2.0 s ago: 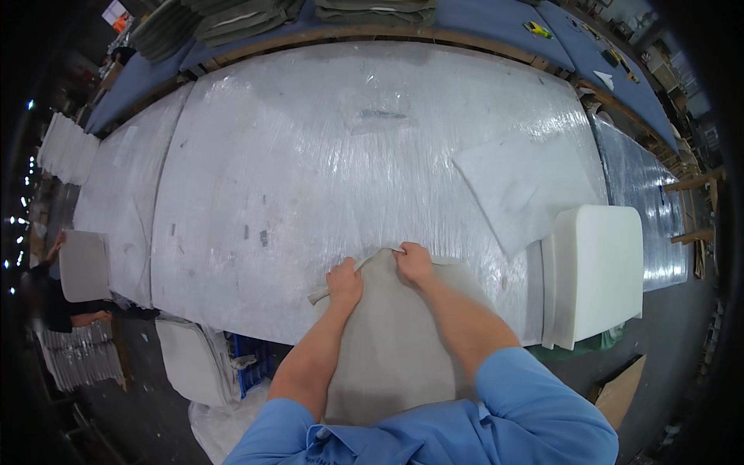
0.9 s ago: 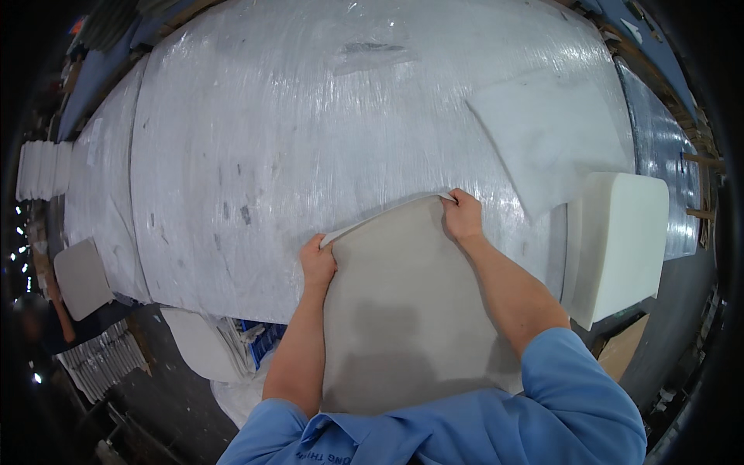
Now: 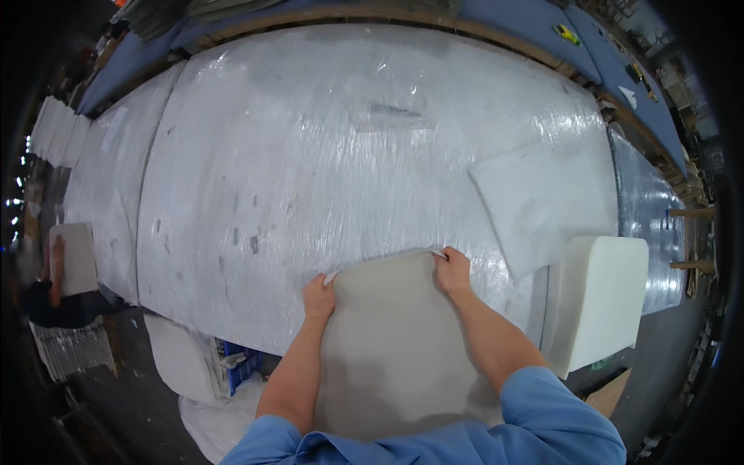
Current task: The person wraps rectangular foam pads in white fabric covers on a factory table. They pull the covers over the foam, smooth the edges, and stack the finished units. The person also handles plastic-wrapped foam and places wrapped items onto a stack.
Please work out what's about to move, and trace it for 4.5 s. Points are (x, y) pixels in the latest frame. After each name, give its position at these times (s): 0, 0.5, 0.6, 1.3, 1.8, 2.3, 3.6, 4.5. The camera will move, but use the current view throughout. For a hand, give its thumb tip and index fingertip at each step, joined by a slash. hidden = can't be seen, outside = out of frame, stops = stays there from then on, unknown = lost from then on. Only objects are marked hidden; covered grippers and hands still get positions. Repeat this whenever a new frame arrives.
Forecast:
fabric-covered cushion: (401, 346) (399, 357) (398, 351) (405, 355) (408, 356) (404, 353) (385, 354) (367, 360)
left hand: (332, 278)/(328, 278) (333, 288)/(327, 292) (333, 288)/(327, 291) (325, 330)/(307, 330) (330, 301)/(308, 314) (306, 348)/(312, 337) (237, 332)/(278, 330) (275, 355)/(295, 352)
right hand: (438, 254)/(440, 256) (435, 260)/(438, 262) (433, 262)/(437, 265) (452, 317)/(482, 292) (447, 275)/(469, 277) (487, 294)/(469, 299) (549, 307)/(506, 312) (457, 299)/(442, 294)

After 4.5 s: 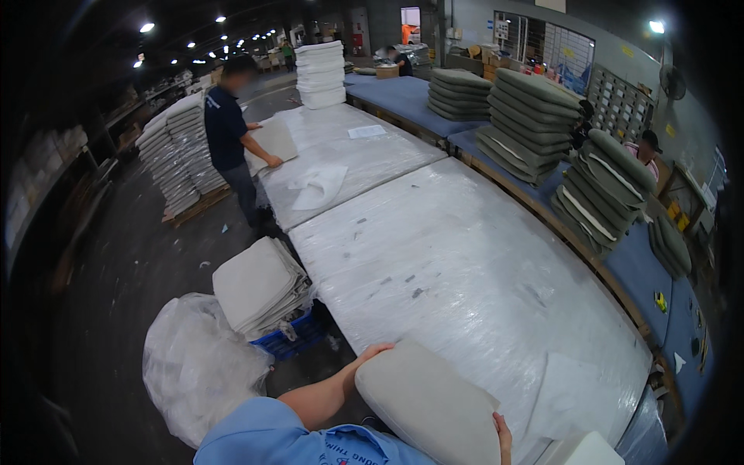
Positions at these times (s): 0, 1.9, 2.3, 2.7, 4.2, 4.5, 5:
fabric-covered cushion: (428, 401) (473, 388) (473, 386) (478, 387) (423, 388) (465, 386) (477, 395)
left hand: (399, 345)/(410, 355) (506, 365)/(504, 338) (519, 334)/(517, 318) (542, 316)/(538, 295) (374, 346)/(368, 338) (399, 368)/(408, 378) (481, 372)/(493, 348)
right hand: (501, 413)/(491, 409) (561, 282)/(551, 301) (552, 305)/(544, 321) (544, 296)/(546, 306) (518, 403)/(496, 395) (582, 385)/(554, 354) (488, 422)/(494, 403)

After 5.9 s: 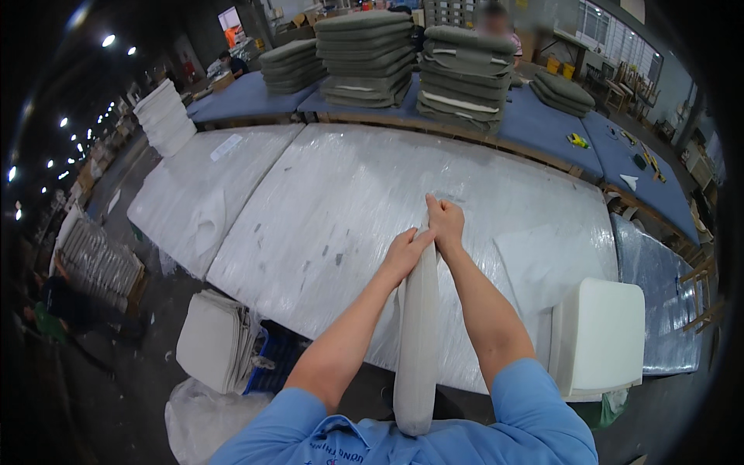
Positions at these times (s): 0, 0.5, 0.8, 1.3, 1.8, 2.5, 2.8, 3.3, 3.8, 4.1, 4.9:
fabric-covered cushion: (417, 331) (424, 324) (426, 335) (436, 309) (425, 343) outside outside hidden hidden hidden hidden
left hand: (434, 231)/(428, 241) (400, 285)/(396, 274) (405, 374)/(420, 388) (393, 368)/(412, 366) (418, 367)/(421, 359) outside outside outside unknown
right hand: (432, 195)/(433, 217) (446, 205)/(451, 201) (427, 305)/(439, 258) (472, 218)/(462, 205) (461, 234)/(455, 206) (250, 455)/(171, 409) outside outside outside outside unknown

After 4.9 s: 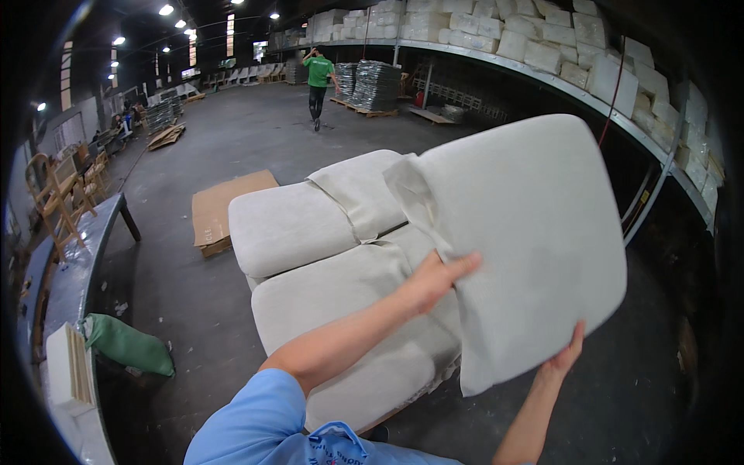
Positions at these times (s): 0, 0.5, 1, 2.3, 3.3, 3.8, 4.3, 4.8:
fabric-covered cushion: (517, 244) (458, 264) (463, 269) (446, 259) stops
left hand: (477, 254)/(471, 245) (413, 261)/(406, 262) (406, 269)/(404, 266) (257, 445)/(261, 424) (102, 402)/(103, 396) (77, 395)/(81, 394) (78, 406)/(81, 411) (71, 404)/(76, 410)
right hand: (579, 322)/(566, 305) (509, 283)/(504, 284) (508, 282)/(500, 301) (338, 432)/(343, 437) (195, 387)/(207, 393) (138, 372)/(145, 375) (112, 354)/(115, 357) (66, 336)/(73, 334)

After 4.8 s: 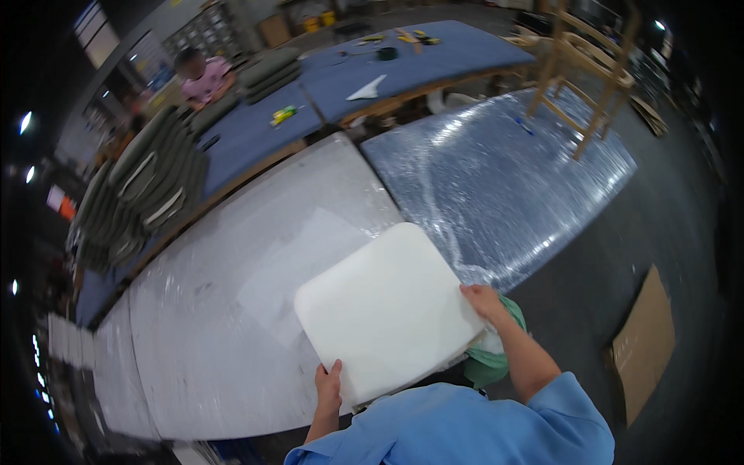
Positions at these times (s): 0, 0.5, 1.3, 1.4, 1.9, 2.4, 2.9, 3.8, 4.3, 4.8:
white foam pad: (387, 312) (389, 313) (381, 315) (378, 313) (385, 311) (366, 316) (309, 368) (273, 444) (233, 400) (235, 391)
left hand: (339, 358)/(336, 356) (344, 355)/(344, 352) (337, 358)/(337, 349) (335, 357)/(336, 349) (336, 364)/(332, 379) (338, 363)/(338, 371) (331, 385)/(334, 384) (235, 450)/(235, 437) (203, 426)/(203, 410) (224, 438)/(229, 431)
right hand: (464, 287)/(475, 287) (456, 293)/(465, 292) (448, 296)/(455, 296) (443, 293)/(449, 295) (440, 305)/(447, 297) (390, 334)/(417, 305) outside/(365, 462) outside (276, 416)/(279, 403) (319, 450)/(326, 444)

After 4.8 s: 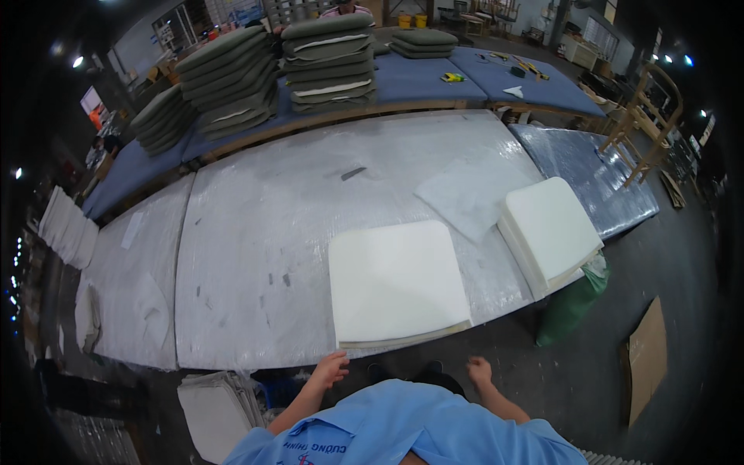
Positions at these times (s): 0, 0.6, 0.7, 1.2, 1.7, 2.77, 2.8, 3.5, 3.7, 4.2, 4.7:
small thin white batting piece: hidden (470, 199) (470, 199) (464, 191) (436, 236) (411, 365) (410, 363) (411, 316) (415, 299) (408, 276) (419, 252)
left hand: (346, 355)/(345, 349) (359, 329)/(349, 324) (365, 329)/(355, 326) (407, 356)/(399, 357) (407, 278)/(402, 266) (407, 355)/(403, 354) (406, 352)/(402, 352) (420, 311)/(414, 317) (422, 304)/(415, 319) (380, 299)/(374, 314) (412, 267)/(408, 268)
right hand: (464, 364)/(467, 358) (471, 312)/(469, 312) (465, 282)/(463, 283) (455, 204)/(456, 202) (445, 273)/(442, 280) (418, 350)/(411, 338) (418, 348)/(413, 336) (422, 308)/(421, 306) (427, 305)/(429, 306) (439, 282)/(443, 286) (419, 243)/(410, 252)

